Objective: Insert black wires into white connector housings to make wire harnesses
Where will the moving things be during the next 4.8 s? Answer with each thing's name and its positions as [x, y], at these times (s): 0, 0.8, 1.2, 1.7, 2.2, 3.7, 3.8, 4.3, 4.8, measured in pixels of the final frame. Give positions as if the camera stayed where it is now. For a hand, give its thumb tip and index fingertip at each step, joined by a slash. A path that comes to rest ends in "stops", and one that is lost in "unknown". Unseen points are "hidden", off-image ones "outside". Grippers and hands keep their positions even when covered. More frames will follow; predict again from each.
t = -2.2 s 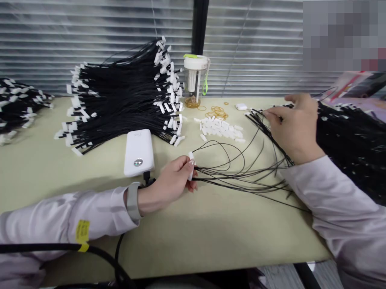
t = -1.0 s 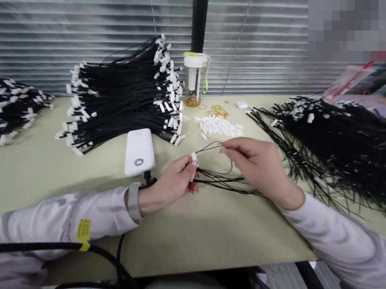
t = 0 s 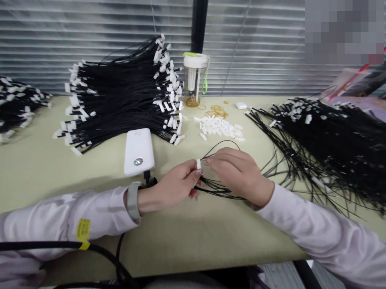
black wire harness with white connectors: [211, 182] [222, 174] [217, 170] [217, 170] [217, 170] [215, 185] [215, 186] [215, 183] [213, 179]
left hand: [204, 170]/[203, 177] [201, 166]/[198, 175] [197, 162]/[195, 170] [198, 162]/[195, 170] [199, 163]/[196, 172] [203, 175]/[202, 184] [203, 175]/[202, 184] [204, 173]/[202, 182] [206, 166]/[200, 177]
right hand: [215, 168]/[208, 170] [248, 142]/[247, 138] [252, 176]/[251, 180] [247, 174]/[240, 178] [275, 128]/[270, 119] [220, 166]/[217, 166] [220, 167]/[217, 167] [216, 167]/[214, 167] [215, 166]/[212, 165]

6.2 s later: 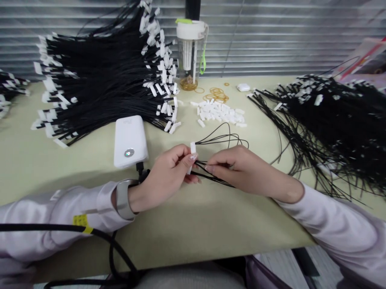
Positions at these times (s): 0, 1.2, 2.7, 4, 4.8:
black wire harness with white connectors: [210, 157] [220, 162] [213, 177] [206, 160] [218, 165]
right hand: [211, 168]/[214, 179] [344, 73]/[345, 66] [215, 153]/[212, 155] [217, 165]/[218, 167] [323, 82]/[318, 67]

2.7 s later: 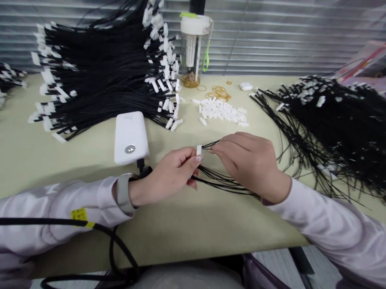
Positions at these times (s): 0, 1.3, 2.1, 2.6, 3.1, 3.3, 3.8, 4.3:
black wire harness with white connectors: [216, 175] [209, 158] [220, 163] [215, 172] [215, 178] [214, 175] [212, 153] [215, 150]
left hand: [204, 158]/[199, 169] [196, 147]/[193, 159] [199, 151]/[195, 163] [204, 158]/[197, 169] [206, 164]/[202, 174] [205, 161]/[201, 171] [196, 147]/[192, 160] [196, 150]/[194, 161]
right hand: [218, 152]/[215, 154] [220, 164]/[220, 166] [331, 82]/[326, 66] [216, 150]/[219, 160] [211, 153]/[213, 162] [212, 151]/[210, 155] [220, 174]/[222, 180] [207, 170]/[211, 182]

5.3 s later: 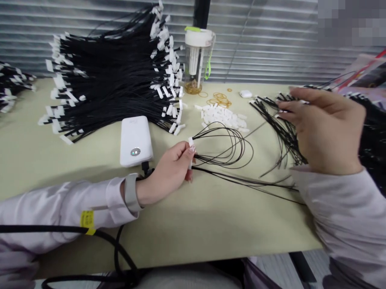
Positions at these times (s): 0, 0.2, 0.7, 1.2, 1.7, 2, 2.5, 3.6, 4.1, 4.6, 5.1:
black wire harness with white connectors: [220, 158] [221, 160] [215, 167] [215, 168] [214, 169] [214, 169] [213, 175] [211, 155] [220, 160] [221, 162] [218, 166]
left hand: [196, 147]/[193, 160] [195, 148]/[194, 162] [196, 148]/[197, 162] [197, 149]/[197, 163] [197, 149]/[197, 162] [198, 150]/[198, 164] [203, 153]/[198, 169] [199, 151]/[195, 163] stops
right hand: [292, 107]/[290, 98] [285, 111]/[287, 95] [224, 157]/[221, 160] [224, 159]/[221, 161] [223, 162]/[221, 162] [225, 161]/[219, 163] [217, 163]/[212, 164] [216, 168]/[216, 173] [309, 103]/[314, 82] [263, 126]/[261, 108] [230, 152]/[235, 162]

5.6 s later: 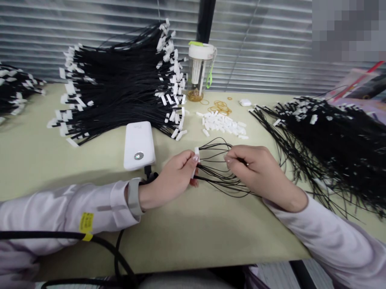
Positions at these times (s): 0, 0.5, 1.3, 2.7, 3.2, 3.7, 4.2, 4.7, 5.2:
black wire harness with white connectors: [217, 171] [217, 172] [215, 175] [216, 160] [216, 160] [214, 160] [222, 167] [215, 175] [214, 175]
right hand: [232, 162]/[236, 170] [234, 162]/[234, 170] [218, 166]/[215, 168] [212, 182]/[212, 190] [210, 181]/[213, 194] [232, 165]/[233, 172] [310, 117]/[317, 95] [220, 164]/[215, 167] [219, 166]/[215, 170]

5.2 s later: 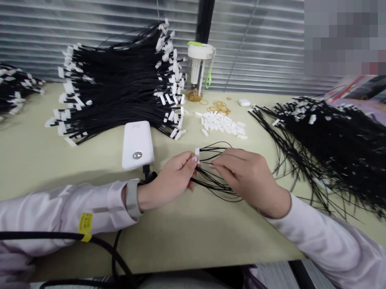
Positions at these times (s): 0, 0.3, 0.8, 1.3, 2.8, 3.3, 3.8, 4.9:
black wire harness with white connectors: [212, 174] [212, 175] [215, 171] [209, 159] [209, 156] [216, 163] [213, 169] [211, 174]
left hand: [201, 157]/[198, 171] [202, 157]/[198, 171] [198, 155]/[196, 168] [191, 149]/[191, 160] [195, 153]/[193, 167] [195, 153]/[193, 165] [196, 154]/[195, 166] [199, 159]/[199, 170]
right hand: [217, 165]/[213, 169] [220, 167]/[215, 170] [227, 152]/[228, 155] [223, 180]/[232, 190] [215, 175]/[217, 180] [281, 122]/[281, 108] [222, 158]/[222, 162] [211, 162]/[215, 172]

